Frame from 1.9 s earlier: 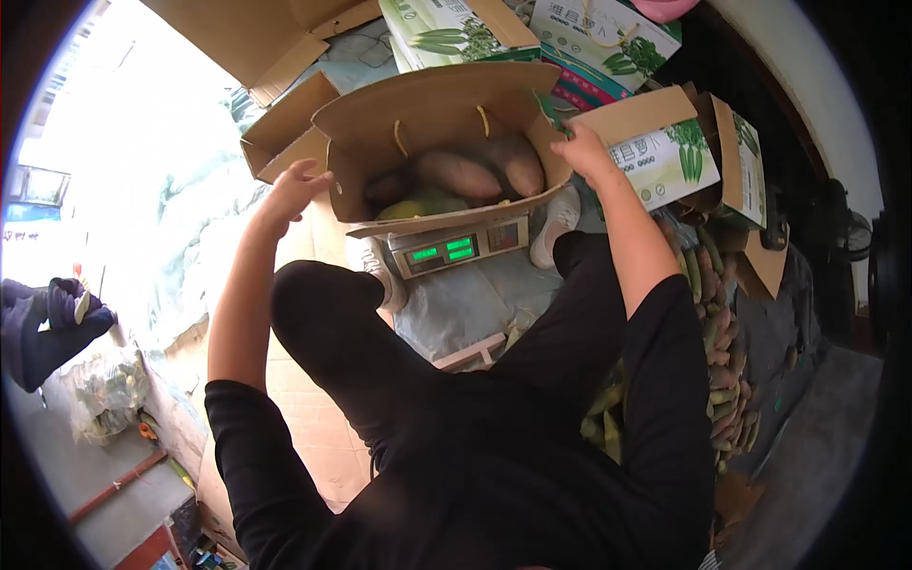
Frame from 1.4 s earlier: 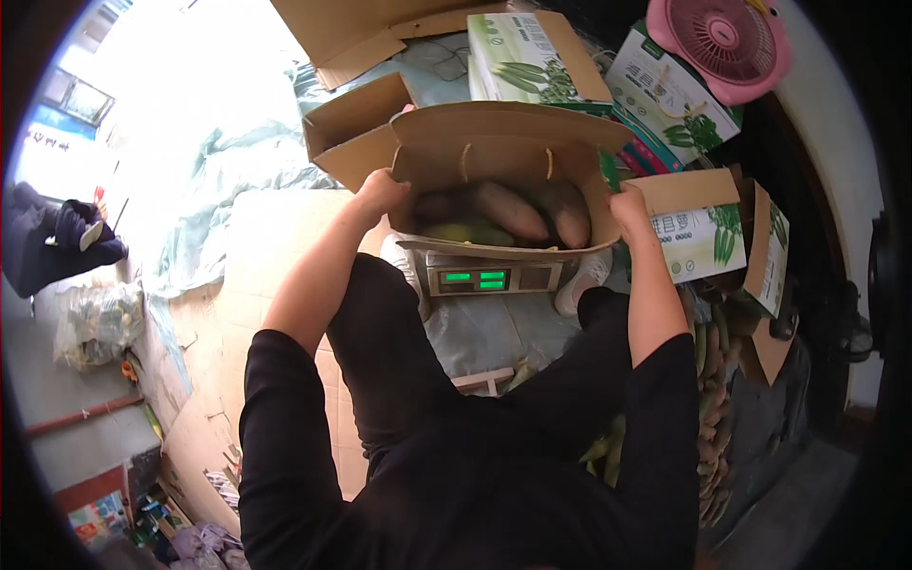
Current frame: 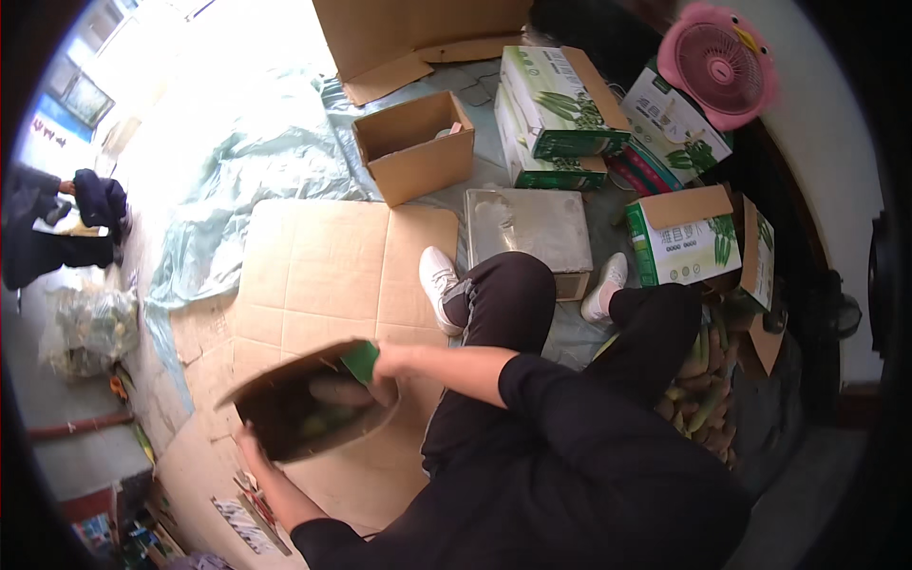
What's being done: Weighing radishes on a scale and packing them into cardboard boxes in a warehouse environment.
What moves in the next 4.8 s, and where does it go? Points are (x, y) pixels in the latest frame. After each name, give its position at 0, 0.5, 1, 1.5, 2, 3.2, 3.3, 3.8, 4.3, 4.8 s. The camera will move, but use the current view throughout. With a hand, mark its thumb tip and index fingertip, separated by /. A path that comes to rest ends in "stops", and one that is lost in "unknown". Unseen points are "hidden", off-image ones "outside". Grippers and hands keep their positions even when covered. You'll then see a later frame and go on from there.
open cardboard box filled with radishes: (311, 402) (323, 411) (378, 426) (378, 426) (378, 426) (378, 426) (378, 426) (378, 426) hidden hidden
open cardboard box with yellow cord handles: hidden hidden (724, 453) (724, 453) (670, 422) (560, 194) (551, 208) (541, 218) stops
long green radish: hidden hidden hidden hidden hidden hidden hidden (654, 391) (654, 391) (619, 385)
left hand: (247, 416)/(253, 420) (257, 422)/(254, 428) (210, 382)/(201, 385) (320, 245)/(315, 221) (526, 224)/(535, 207) (521, 211)/(530, 188) (520, 213)/(528, 193) (511, 215)/(515, 201) (521, 213)/(521, 203) (504, 210)/(508, 201)
right hand: (374, 385)/(375, 360) (353, 346)/(343, 336) (543, 202)/(533, 182) (726, 335)/(751, 317) (647, 422)/(653, 413) (541, 232)/(529, 231) (530, 246)/(524, 248) (685, 252)/(681, 240) (627, 404)/(628, 403) (596, 403)/(610, 397)

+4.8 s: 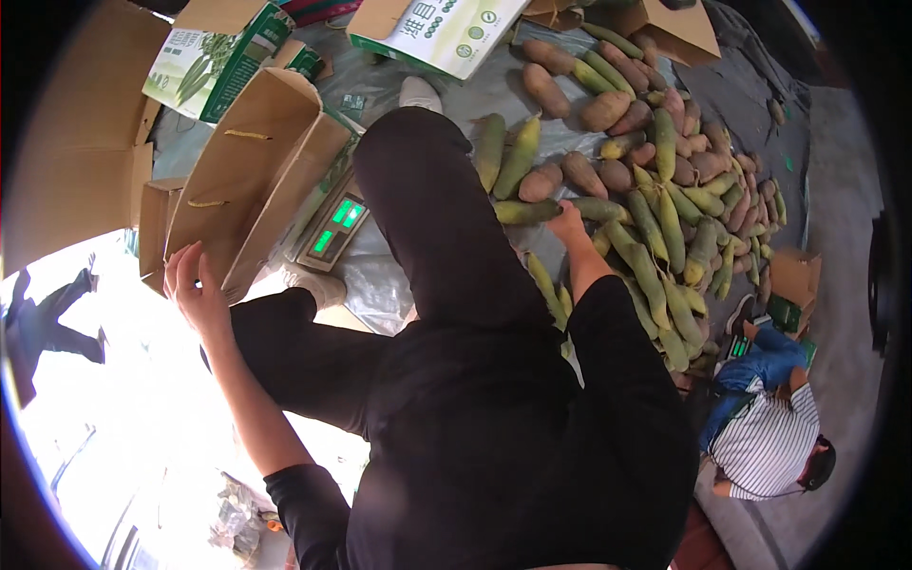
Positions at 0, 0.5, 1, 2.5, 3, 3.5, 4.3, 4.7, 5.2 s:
long green radish: (526, 212) (526, 223) (529, 233) hidden (266, 196) stops
stubby brown radish: hidden hidden hidden hidden hidden (505, 224) (487, 216) (472, 173) (436, 83)
left hand: (202, 256)/(198, 246) (209, 254)/(203, 243) (211, 256)/(205, 245) (225, 252)/(231, 243) (237, 254)/(240, 246) (233, 254)/(236, 247) (230, 259)/(234, 251) (244, 260)/(251, 258) (247, 259)/(251, 253)
right hand: (544, 220)/(558, 201) (534, 247)/(551, 221) (523, 248)/(540, 227) (254, 188)/(253, 164) (469, 72)/(471, 59) (540, 236)/(544, 229) (494, 231)/(497, 203) (504, 230)/(510, 204) (424, 110)/(439, 57)

